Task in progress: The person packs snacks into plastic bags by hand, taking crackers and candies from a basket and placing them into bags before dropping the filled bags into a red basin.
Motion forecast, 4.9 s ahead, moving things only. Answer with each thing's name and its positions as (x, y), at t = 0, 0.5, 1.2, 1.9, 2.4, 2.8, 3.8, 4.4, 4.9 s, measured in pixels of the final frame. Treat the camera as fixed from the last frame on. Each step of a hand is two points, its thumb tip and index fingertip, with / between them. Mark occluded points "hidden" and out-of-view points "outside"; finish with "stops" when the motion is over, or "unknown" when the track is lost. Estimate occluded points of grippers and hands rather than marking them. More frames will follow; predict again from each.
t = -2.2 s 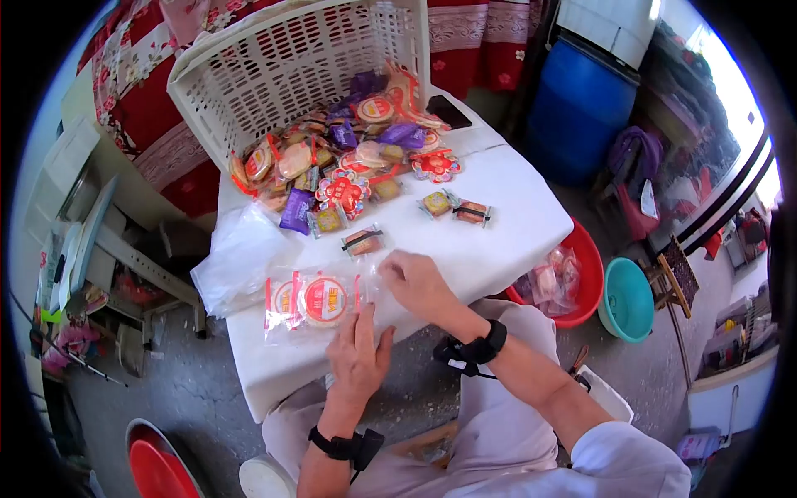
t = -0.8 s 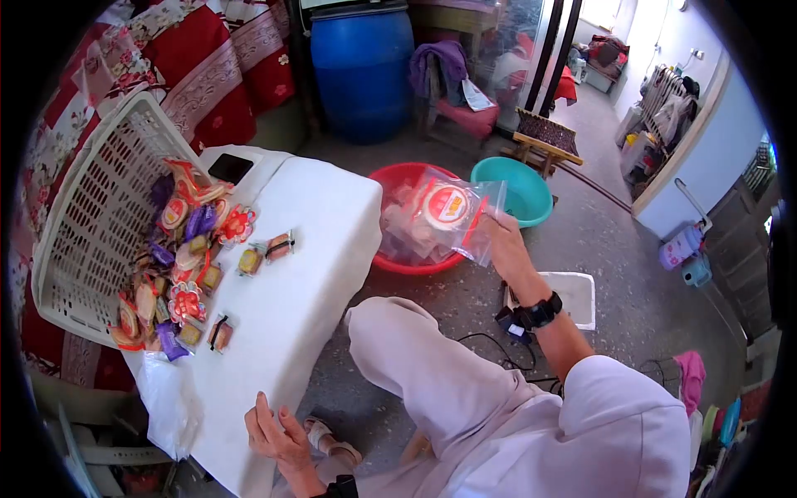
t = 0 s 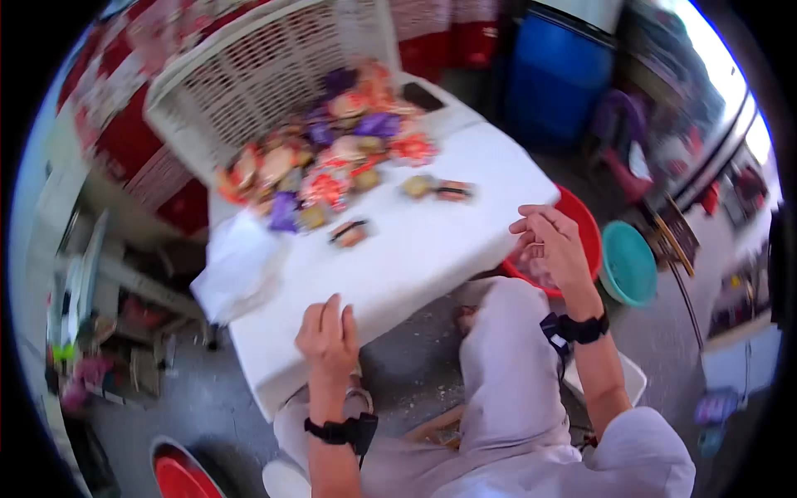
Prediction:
clear plastic zip bag: hidden (241, 270) (296, 297) (318, 278) (307, 276) (304, 282) (315, 281) (313, 285) (332, 276)
small wrapped square pastry: (350, 233) (350, 233) (350, 233) (350, 233) (350, 233) (350, 233) (358, 229) (373, 279) (366, 276)
left hand: (345, 306)/(337, 292) (239, 285)/(220, 271) (357, 300)/(351, 300) (346, 323)/(341, 307) (335, 296)/(330, 304) (346, 289)/(339, 302) (357, 302)/(347, 293) (341, 292)/(339, 286) (357, 293)/(352, 274)
right hand: (535, 212)/(521, 210) (332, 282)/(332, 283) (328, 272)/(335, 277) (331, 240)/(323, 241) (348, 262)/(362, 272) (346, 275)/(354, 284) (360, 233)/(374, 223) (393, 286)/(379, 278) (384, 300)/(366, 281)

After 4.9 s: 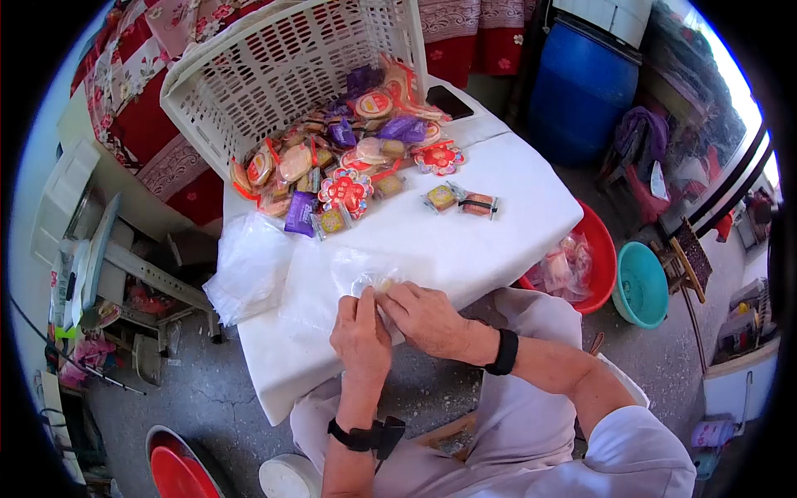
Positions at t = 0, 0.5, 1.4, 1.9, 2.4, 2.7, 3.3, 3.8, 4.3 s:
clear plastic zip bag: (349, 286) (337, 280) (339, 280) (360, 286) (356, 286) (341, 284) (342, 288) (325, 289) (318, 291)
small wrapped square pastry: (384, 288) (351, 266) (319, 262) stops
small wrapped square pastry: (441, 197) (441, 197) (441, 197) (438, 198) (406, 221) (394, 294) (353, 314) (318, 308) (304, 295)
left hand: (374, 306)/(370, 286) (372, 316)/(366, 288) (355, 330)/(337, 296) (377, 334)/(370, 311) (377, 321)/(374, 312) (365, 316)/(363, 312) (369, 322)/(364, 305) (358, 325)/(354, 309) (349, 325)/(348, 311)
right hand: (401, 314)/(384, 294) (385, 317)/(379, 306) (363, 326)/(353, 308) (450, 202)/(442, 176) (432, 223)/(428, 216) (417, 282)/(410, 280) (390, 330)/(377, 320) (363, 342)/(360, 329) (357, 342)/(349, 335)

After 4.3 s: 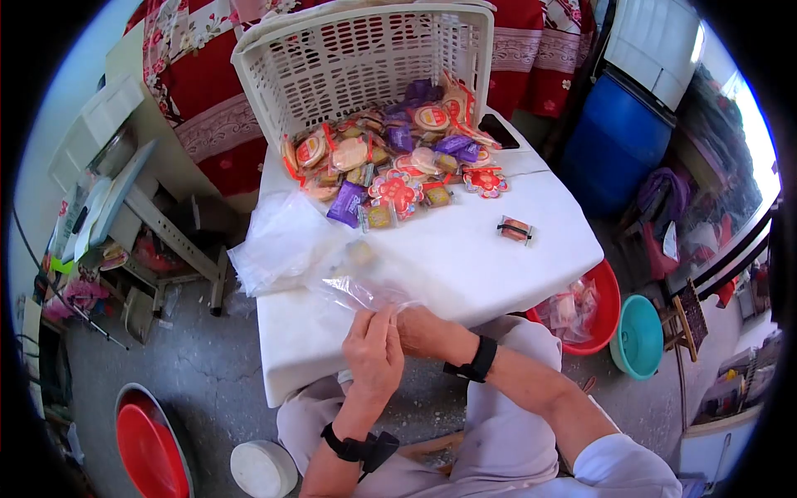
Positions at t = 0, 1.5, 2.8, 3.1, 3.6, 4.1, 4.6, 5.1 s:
clear plastic zip bag: (359, 279) (369, 282) (358, 282) (359, 281) (363, 280) (376, 283) (365, 280) (352, 285)
small wrapped square pastry: (377, 215) (404, 249) (387, 291) (374, 276) stops
small wrapped square pastry: (516, 229) (516, 229) (516, 229) (516, 229) (516, 229) (509, 236) (412, 314) (365, 305)
left hand: (388, 315)/(390, 302) (401, 321)/(397, 323) (395, 319)/(393, 302) (379, 326)/(376, 303) (381, 332)/(378, 311) (390, 325)/(390, 315) stops
right hand: (382, 337)/(376, 329) (408, 249)/(406, 240) (401, 338)/(398, 324) (395, 339)/(396, 327) (423, 322)/(418, 310) (509, 237)/(515, 227) (418, 301)/(416, 302) (399, 306)/(398, 309)

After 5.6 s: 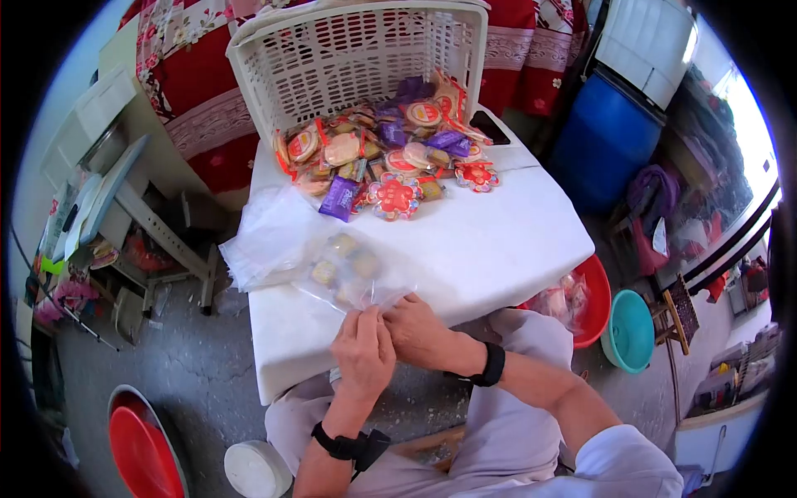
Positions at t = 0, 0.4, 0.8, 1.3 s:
clear plastic zip bag: (352, 274) (355, 272) (386, 284) (528, 320)
small wrapped square pastry: (344, 245) (344, 243) (354, 258) (499, 296)
small wrapped square pastry: (325, 271) (328, 269) (340, 288) (486, 324)
small wrapped square pastry: (366, 264) (370, 260) (382, 270) hidden
small wrapped square pastry: (354, 293) (361, 286) (391, 297) hidden
left hand: (378, 319)/(377, 305) (389, 328)/(378, 305) (405, 330)/(406, 319) (474, 373)/(466, 350)
right hand: (384, 334)/(379, 325) (415, 309)/(411, 300) (444, 285)/(447, 312) (548, 342)/(544, 319)

